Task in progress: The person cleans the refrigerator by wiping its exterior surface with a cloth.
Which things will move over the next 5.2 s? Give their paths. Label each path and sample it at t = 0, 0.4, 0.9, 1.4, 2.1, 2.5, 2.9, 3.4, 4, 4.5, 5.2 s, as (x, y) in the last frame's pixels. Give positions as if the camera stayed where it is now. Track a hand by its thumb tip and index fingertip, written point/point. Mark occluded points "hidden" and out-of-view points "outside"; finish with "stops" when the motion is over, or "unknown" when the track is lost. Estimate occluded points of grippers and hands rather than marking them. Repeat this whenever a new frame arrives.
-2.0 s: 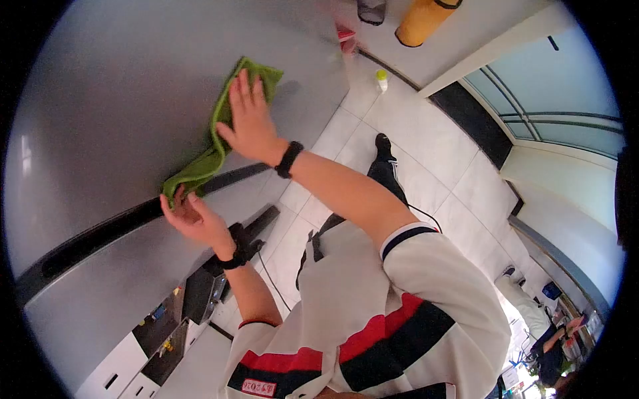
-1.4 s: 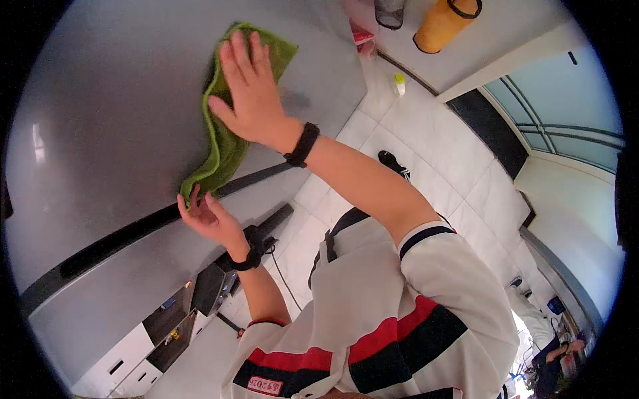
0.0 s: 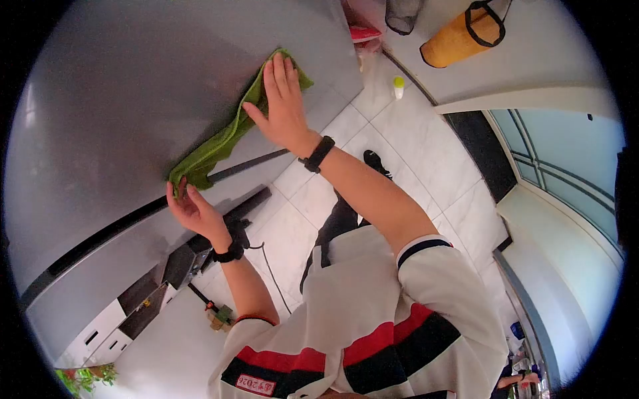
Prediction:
green cleaning cloth: (234, 130) (194, 144) (229, 108) (191, 148) (198, 179) (172, 185) (198, 168) (230, 154) (189, 170) (222, 159) (165, 237)
left hand: (189, 187)/(169, 182) (170, 191)/(141, 195) (179, 179)/(151, 177) (171, 211)/(142, 212) (182, 214)/(153, 213) (173, 195)/(135, 198) (198, 182)/(167, 182) (231, 174)/(207, 165) (188, 188)/(160, 185) (228, 175)/(212, 164) (154, 273)/(139, 277)
right hand: (247, 105)/(269, 63) (179, 120)/(177, 64) (248, 79)/(265, 39) (200, 100)/(220, 49) (213, 141)/(224, 109) (171, 166)/(163, 132) (199, 158)/(196, 134) (231, 160)/(224, 138) (190, 172)/(174, 154) (216, 166)/(211, 144) (174, 209)/(169, 192)

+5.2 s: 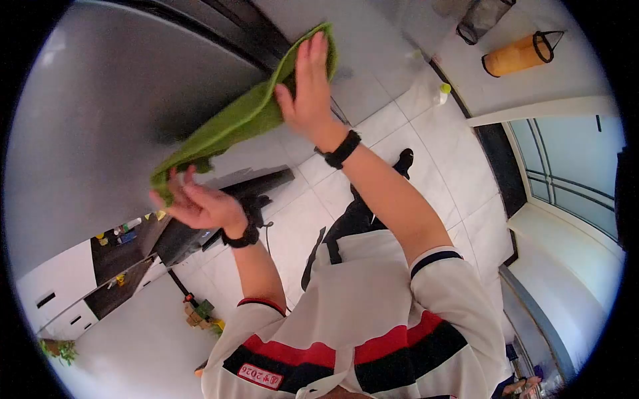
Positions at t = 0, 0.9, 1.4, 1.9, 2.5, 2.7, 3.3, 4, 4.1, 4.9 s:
green cleaning cloth: (245, 117) (223, 130) (245, 130) (255, 134) (263, 135) (267, 128) (273, 117) (242, 115) stops
left hand: (183, 186)/(150, 190) (173, 174)/(141, 172) (206, 163)/(182, 153) (219, 165)/(190, 153) (224, 160)/(205, 144) (228, 156)/(209, 138) (243, 141)/(222, 124) (201, 153)/(158, 146) stops
right hand: (273, 88)/(305, 43) (264, 109)/(275, 66) (281, 122)/(293, 93) (284, 121)/(301, 91) (312, 115)/(318, 102) (316, 115)/(319, 104) (295, 101)/(306, 80) (256, 92)/(271, 52) (259, 93)/(274, 55) (265, 100)/(283, 61)

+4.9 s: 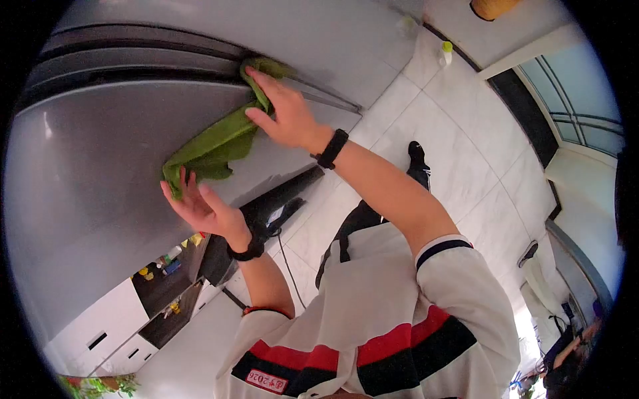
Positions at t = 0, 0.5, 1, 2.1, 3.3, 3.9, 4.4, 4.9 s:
green cleaning cloth: (226, 137) (223, 139) (217, 141) (292, 127) (285, 122) (279, 128) (296, 118) (292, 121)
left hand: (198, 185)/(163, 182) (199, 189)/(164, 186) (195, 194)/(161, 191) (266, 156)/(251, 138) (265, 149)/(238, 135) (257, 153)/(234, 139) (284, 140)/(270, 120) (280, 146)/(259, 126)
right hand: (248, 114)/(252, 71) (247, 106)/(250, 66) (212, 110)/(213, 58) (325, 110)/(331, 100) (306, 97)/(308, 87) (298, 101)/(303, 88) (316, 98)/(316, 96) (312, 97)/(312, 95)

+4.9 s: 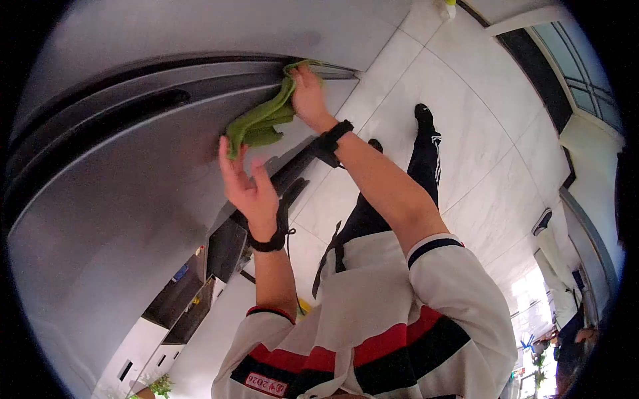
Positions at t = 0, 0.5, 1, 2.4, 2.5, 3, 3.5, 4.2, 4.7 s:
green cleaning cloth: (268, 115) (226, 152) (242, 136) (273, 113) (268, 116) (168, 203) (180, 190) (138, 221) (93, 306)
left hand: (253, 159)/(220, 140) (199, 209)/(160, 205) (220, 199)/(182, 188) (262, 162)/(229, 139) (255, 168)/(218, 147) (159, 265)/(116, 275) (164, 256)/(128, 275) (147, 237)/(104, 268) (110, 305)/(106, 331)
right hand: (292, 75)/(292, 72) (234, 108)/(240, 72) (269, 101)/(280, 78) (292, 75)/(300, 80) (288, 77)/(295, 81) (162, 174)/(147, 118) (230, 138)/(225, 100) (163, 165)/(126, 127) (72, 285)/(38, 282)

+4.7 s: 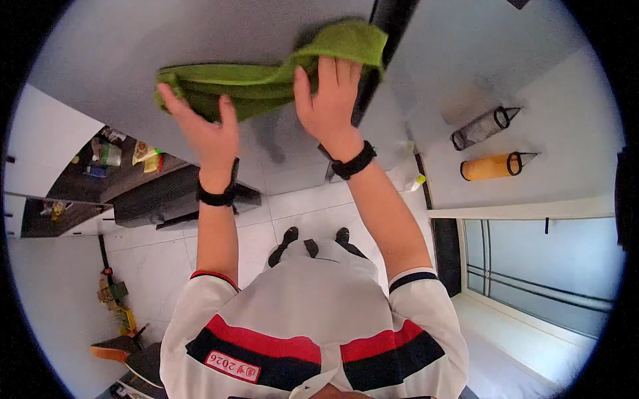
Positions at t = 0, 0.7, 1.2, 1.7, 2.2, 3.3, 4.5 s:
green cleaning cloth: (268, 84) (198, 101) (191, 85) (287, 53) (158, 47) (166, 28) (227, 18)
left hand: (225, 95)/(162, 86) (166, 116)/(116, 121) (187, 107)/(137, 94) (270, 74)/(231, 24) (133, 75)/(74, 87) (137, 63)/(78, 52) (196, 49)/(144, 11)
right hand: (301, 73)/(319, 43) (217, 85)/(216, 61) (208, 95)/(195, 74) (311, 27)/outside (174, 40)/(156, 3) unknown

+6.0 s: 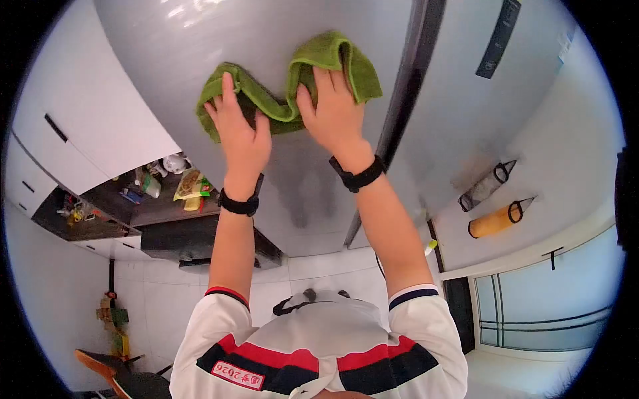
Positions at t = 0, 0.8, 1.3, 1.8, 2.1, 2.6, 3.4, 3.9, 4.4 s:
green cleaning cloth: (287, 110) (336, 137) (277, 105) (192, 126) (153, 116) (234, 94) (417, 86) (412, 116) (416, 100)
left hand: (259, 110)/(225, 74) (299, 135)/(287, 99) (226, 127)/(189, 100) (190, 147)/(161, 122) (189, 156)/(166, 129) (246, 136)/(212, 105) (387, 109)/(381, 69) (392, 129)/(390, 93) (389, 120)/(376, 79)
right hand: (303, 88)/(312, 58) (355, 127)/(364, 106) (318, 70)/(335, 41) (180, 64)/(179, 24) (153, 121)/(134, 100) (238, 65)/(239, 41) (427, 65)/(444, 41) (420, 101)/(437, 76) (431, 61)/(451, 35)

